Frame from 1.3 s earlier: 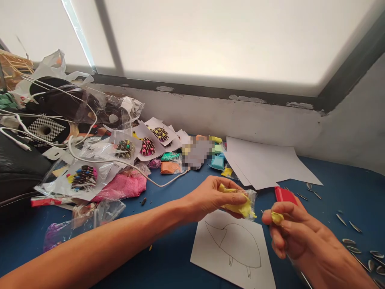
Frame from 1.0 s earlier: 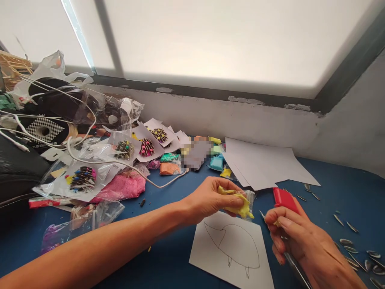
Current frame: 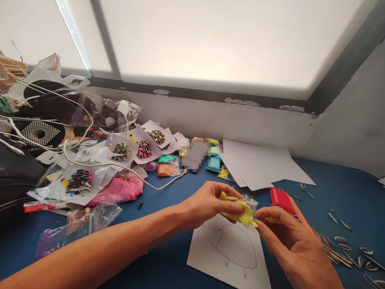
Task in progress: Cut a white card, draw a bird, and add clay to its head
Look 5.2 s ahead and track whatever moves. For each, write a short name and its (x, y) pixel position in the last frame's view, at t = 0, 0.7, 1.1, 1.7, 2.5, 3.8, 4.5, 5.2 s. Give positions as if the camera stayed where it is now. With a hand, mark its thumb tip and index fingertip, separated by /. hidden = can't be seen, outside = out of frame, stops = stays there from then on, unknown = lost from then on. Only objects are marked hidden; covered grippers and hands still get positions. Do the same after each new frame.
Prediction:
plastic bag of yellow clay: (241, 211) (239, 212) (240, 213) (240, 212) (231, 200) (243, 214) (240, 218) (241, 223)
small piece of yellow clay: (271, 220) (266, 226) (266, 229) (261, 228) (266, 218) (275, 225) hidden hidden
left hand: (257, 210)/(247, 205) (256, 216)/(245, 205) (257, 216)/(246, 210) (257, 222)/(242, 208) (247, 194)/(237, 196) (260, 212)/(243, 207) (257, 226)/(243, 218) (268, 233)/(247, 219)
right hand: (254, 220)/(255, 218) (248, 228)/(243, 217) (248, 230)/(244, 222) (254, 229)/(263, 244) (267, 210)/(256, 209) (253, 219)/(258, 229) (248, 232)/(241, 220) (255, 233)/(251, 236)

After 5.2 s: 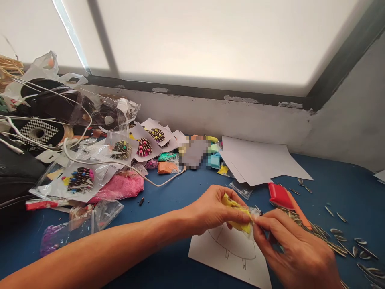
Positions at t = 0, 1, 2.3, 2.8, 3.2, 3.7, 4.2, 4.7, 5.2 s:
plastic bag of yellow clay: (241, 216) (234, 199) (244, 199) (246, 200) (229, 174) (235, 192) stops
small piece of yellow clay: hidden hidden hidden (263, 209) (267, 213) (277, 207) (262, 217) (262, 207) (263, 206)
black and clear pen: hidden (282, 247) hidden (298, 263) (292, 255) (286, 247) (286, 239) (285, 246) (284, 252)
left hand: (267, 224)/(246, 212) (255, 197)/(242, 196) (250, 208)/(248, 205) (247, 197)/(239, 203) (226, 169)/(221, 174) (227, 191)/(233, 185) (263, 214)/(259, 231) (234, 191)/(236, 196) (221, 214)/(217, 213)
right hand: (254, 226)/(251, 228) (257, 207)/(256, 226) (256, 207)/(261, 232) (259, 206)/(262, 225) (256, 210)/(247, 206) (276, 198)/(261, 209) (252, 220)/(253, 217) (259, 211)/(258, 209) (263, 208)/(262, 210)

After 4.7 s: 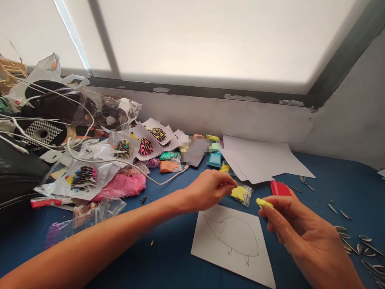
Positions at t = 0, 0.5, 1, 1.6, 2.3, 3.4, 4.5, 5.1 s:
white card with bird drawing: (232, 242) (232, 242) (234, 207) (241, 224) (240, 231) (238, 233) (234, 232) (233, 232)
small piece of yellow clay: (264, 204) (265, 203) (268, 202) (250, 217) hidden hidden hidden hidden
black and clear pen: (288, 241) (287, 248) (288, 248) (288, 245) (287, 241) (288, 248) (275, 223) (270, 222)
left hand: (236, 188)/(238, 194) (223, 212)/(219, 211) (220, 188)/(229, 184) (229, 211)/(231, 203) (259, 220)/(263, 222) (225, 205)/(227, 205) (228, 204)/(231, 207) (227, 204)/(230, 207)
right hand: (262, 207)/(260, 206) (265, 204)/(264, 207) (264, 203)/(265, 206) (248, 219)/(247, 222) (249, 226)/(245, 220) (264, 210)/(252, 204) (238, 219)/(240, 228) (237, 219)/(236, 227)

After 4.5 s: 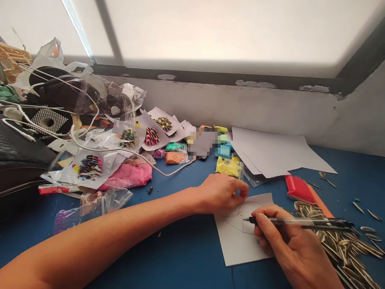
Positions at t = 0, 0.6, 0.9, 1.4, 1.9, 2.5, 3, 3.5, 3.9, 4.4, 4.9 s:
white card with bird drawing: (248, 229) (247, 228) (247, 228) (247, 228) (247, 228) (247, 228) (247, 228) (242, 221) (241, 223) (243, 226) (245, 228)
black and clear pen: (298, 222) (286, 218) (285, 218) (285, 218) (285, 219) (285, 220) (290, 221) (281, 208) (277, 201) stops
left hand: (240, 199)/(243, 202) (239, 198)/(242, 201) (239, 198)/(241, 201) (239, 198)/(241, 201) (239, 198)/(241, 202) (239, 199)/(242, 201) (238, 199)/(238, 201) (226, 194)/(225, 196) (220, 197)/(216, 197) (227, 200)/(217, 199) (269, 206)/(269, 194)

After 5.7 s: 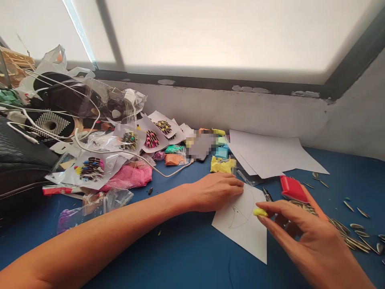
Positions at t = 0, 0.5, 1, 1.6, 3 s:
small piece of yellow clay: (260, 213) (266, 210) (284, 209) (248, 218) (236, 213)
left hand: (226, 194)/(241, 197) (272, 214)/(266, 220) (255, 190)/(247, 195) (238, 186)/(236, 190) (233, 199)/(232, 198)
right hand: (259, 217)/(256, 208) (264, 213)/(257, 208) (273, 207)/(275, 216) (251, 218)/(247, 219) (245, 226)/(233, 215)

